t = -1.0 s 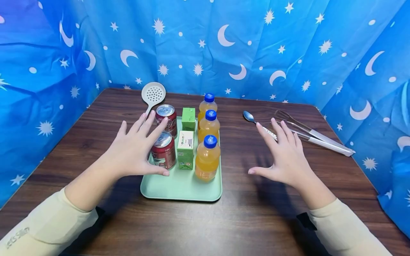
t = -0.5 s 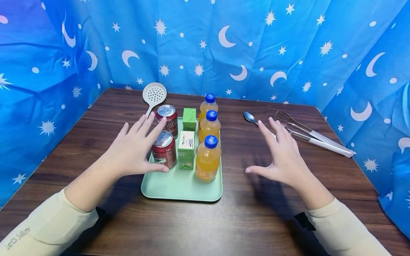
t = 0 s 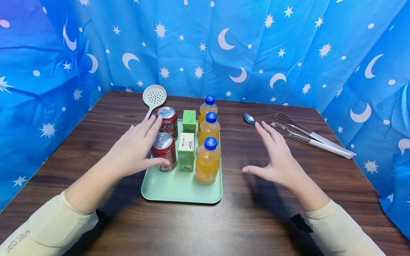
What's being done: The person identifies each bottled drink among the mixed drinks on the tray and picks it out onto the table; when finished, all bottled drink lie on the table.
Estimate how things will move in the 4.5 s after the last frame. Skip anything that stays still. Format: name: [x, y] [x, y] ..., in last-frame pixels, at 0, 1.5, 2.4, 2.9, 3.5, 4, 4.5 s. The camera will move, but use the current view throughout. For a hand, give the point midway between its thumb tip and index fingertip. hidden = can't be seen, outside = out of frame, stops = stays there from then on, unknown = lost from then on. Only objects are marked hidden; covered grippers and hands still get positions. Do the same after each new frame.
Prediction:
left hand: [168, 141] [162, 148] [159, 153] [155, 153] [156, 156] [155, 160] [155, 160]
right hand: [252, 147] [245, 146] [243, 147] [241, 148] [236, 150] [234, 151] [230, 151]

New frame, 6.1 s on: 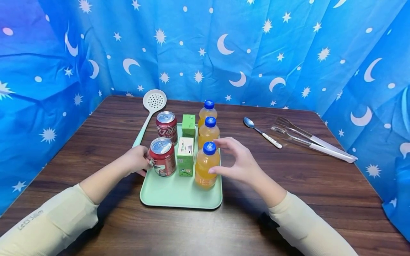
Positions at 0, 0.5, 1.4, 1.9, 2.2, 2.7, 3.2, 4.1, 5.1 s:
right hand: [214, 156] [212, 157] [208, 158] stops

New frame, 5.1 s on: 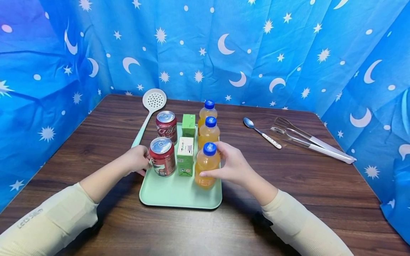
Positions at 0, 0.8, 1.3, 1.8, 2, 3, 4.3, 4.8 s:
orange drink bottle with blue cap: [207, 167] [209, 165] [212, 164] [214, 162] [216, 161] [225, 155] [236, 147] [240, 144]
right hand: [206, 161] [207, 159] [211, 157] [214, 155] [215, 154] [226, 148] [237, 139] [241, 137]

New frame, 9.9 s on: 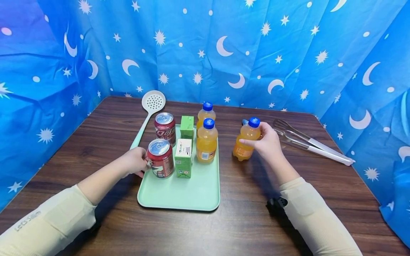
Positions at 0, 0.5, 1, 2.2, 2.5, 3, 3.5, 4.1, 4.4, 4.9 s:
right hand: [249, 132] [250, 132] [251, 132] [257, 134] [259, 136] [261, 138] stops

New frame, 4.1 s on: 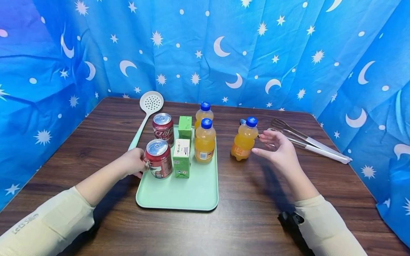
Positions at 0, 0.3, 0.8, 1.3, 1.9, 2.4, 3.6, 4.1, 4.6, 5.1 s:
right hand: [261, 140] [260, 139] [261, 139] [262, 138] [259, 139] [252, 140] [242, 138] [238, 137] [235, 137] [233, 137]

